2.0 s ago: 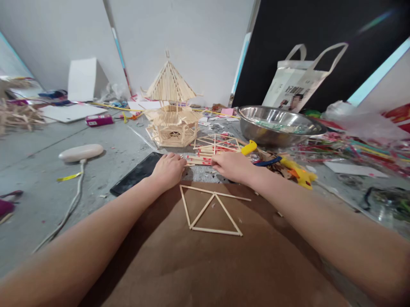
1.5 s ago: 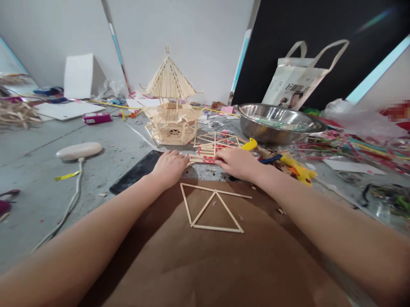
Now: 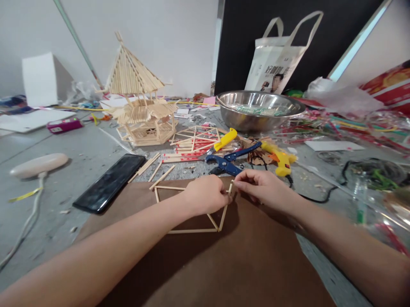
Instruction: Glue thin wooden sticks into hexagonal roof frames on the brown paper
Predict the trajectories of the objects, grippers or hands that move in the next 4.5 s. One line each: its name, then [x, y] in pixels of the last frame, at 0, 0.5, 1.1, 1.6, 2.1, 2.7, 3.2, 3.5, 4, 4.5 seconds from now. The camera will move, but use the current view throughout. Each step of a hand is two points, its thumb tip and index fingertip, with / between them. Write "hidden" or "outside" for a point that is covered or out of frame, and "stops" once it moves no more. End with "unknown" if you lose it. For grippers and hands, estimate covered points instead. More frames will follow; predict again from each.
short thin wooden stick: [225, 207] [226, 209] [224, 214] [222, 213] [223, 212] [229, 190] [235, 172] [234, 172] [202, 168] [193, 168]
longer thin wooden stick: hidden hidden hidden hidden hidden hidden hidden hidden [163, 151] [202, 178]
left hand: [231, 197]/[219, 203] [233, 201]/[220, 206] [231, 204]/[218, 204] [229, 201]/[217, 204] [228, 196]/[218, 201] [195, 174]/[199, 177] [155, 165]/[152, 165] [153, 168]/[153, 167] [162, 151]/[162, 152] [201, 165]/[197, 172]
right hand: [235, 183]/[235, 187] [236, 190]/[231, 190] [237, 193]/[231, 192] [236, 191]/[231, 191] [236, 197]/[226, 191] [236, 194]/[234, 194] [238, 189]/[233, 166] [238, 187]/[235, 164] [212, 177]/[204, 172] [209, 167]/[211, 176]

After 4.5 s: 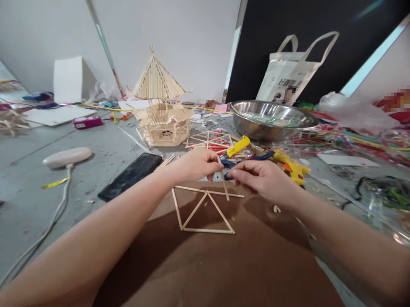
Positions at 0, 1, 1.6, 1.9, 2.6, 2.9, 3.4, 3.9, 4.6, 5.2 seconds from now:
short thin wooden stick: [211, 171] [194, 168] [194, 168] [194, 168] [194, 168] [194, 168] [194, 168] [194, 168] hidden hidden
longer thin wooden stick: [224, 181] [247, 222] [244, 219] [244, 218] [240, 213] stops
left hand: [223, 168]/[217, 175] [227, 199]/[226, 197] [227, 207]/[230, 200] [229, 211]/[230, 200] [230, 212]/[227, 201] [230, 211]/[227, 202] [230, 208]/[229, 200] [229, 206]/[230, 200] [212, 185]/[224, 188] [212, 185]/[219, 190]
right hand: [232, 171]/[231, 180] [243, 210]/[252, 228] [252, 217]/[244, 216] [247, 219]/[242, 218] [243, 212]/[240, 210] [243, 213]/[239, 210] [255, 197]/[250, 195] [251, 206]/[242, 205] [247, 207]/[240, 204] [246, 206]/[240, 203]

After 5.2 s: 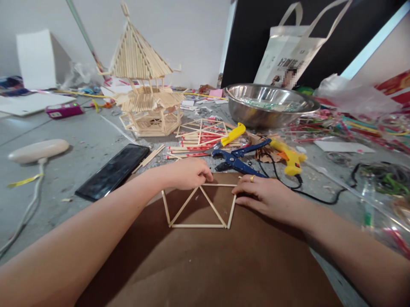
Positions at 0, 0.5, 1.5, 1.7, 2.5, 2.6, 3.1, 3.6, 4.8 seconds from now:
longer thin wooden stick: [233, 206] [233, 206] [242, 214] [244, 214] [245, 215] [245, 215] [245, 215] [244, 215] [243, 181]
left hand: [203, 177]/[212, 182] [205, 182]/[211, 185] [208, 183]/[210, 185] [204, 180]/[208, 182] [191, 184]/[191, 184] [191, 184]/[191, 184] [190, 184]/[191, 183] [208, 183]/[212, 179] [177, 145]/[179, 146]
right hand: [239, 198]/[233, 195] [239, 198]/[233, 194] [246, 203]/[246, 202] [245, 199]/[245, 199] [236, 188]/[235, 192] [235, 188]/[235, 193] [240, 189]/[238, 192] [249, 210]/[247, 213] [238, 178]/[231, 162]

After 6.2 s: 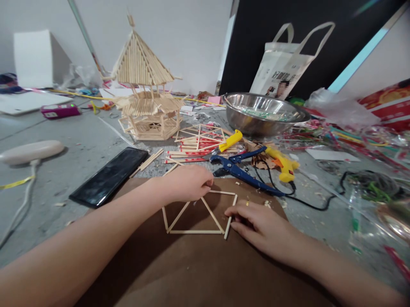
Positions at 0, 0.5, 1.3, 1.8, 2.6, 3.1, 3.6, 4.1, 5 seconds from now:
right hand: [236, 222]/[224, 217] [237, 223]/[225, 217] [238, 219]/[226, 215] [237, 218]/[227, 214] [244, 216]/[226, 211] [245, 216]/[227, 212] [243, 215]/[227, 213] [244, 216]/[228, 215] [239, 220]/[229, 222]

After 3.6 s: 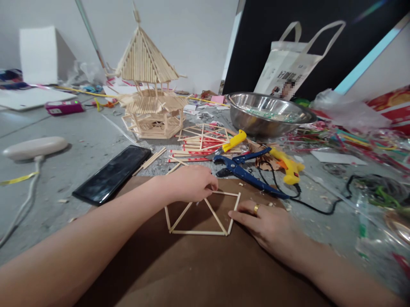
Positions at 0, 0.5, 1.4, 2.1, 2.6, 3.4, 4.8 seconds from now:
longer thin wooden stick: [234, 213] [235, 214] [235, 218] [238, 225] [249, 208] [243, 173] [200, 148]
blue cutting pliers: [238, 167] [238, 167] [238, 167] [238, 167] [238, 167] [238, 167] [262, 145]
left hand: [212, 190]/[215, 191] [212, 190]/[215, 191] [213, 190]/[215, 192] [206, 182]/[214, 189] [203, 182]/[211, 191] [243, 165]/[247, 169] [212, 141]/[215, 150]
right hand: [247, 217]/[230, 214] [248, 218]/[231, 216] [243, 222]/[232, 223] [241, 222]/[235, 227] [249, 206]/[247, 211] [242, 163]/[241, 160] [271, 161]/[268, 141]

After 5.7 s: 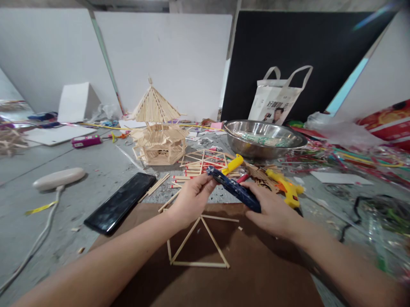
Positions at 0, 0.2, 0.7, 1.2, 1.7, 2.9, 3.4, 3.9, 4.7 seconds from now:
longer thin wooden stick: [202, 182] [203, 183] [203, 183] [204, 184] [203, 184] [212, 195] [223, 212] [226, 220] [233, 248]
left hand: [218, 181]/[223, 182] [217, 182]/[220, 186] [217, 182]/[224, 181] [218, 182]/[223, 188] [217, 183]/[220, 188] [218, 185]/[219, 185] [231, 202]/[224, 206] [230, 211]/[224, 213] [220, 219]/[221, 220]
right hand: [250, 208]/[237, 186] [248, 208]/[237, 186] [245, 207]/[238, 190] [247, 208]/[240, 195] [247, 207]/[241, 198] [242, 196]/[251, 181] [246, 208]/[233, 205] [233, 221]/[231, 222] [242, 250]/[234, 249]

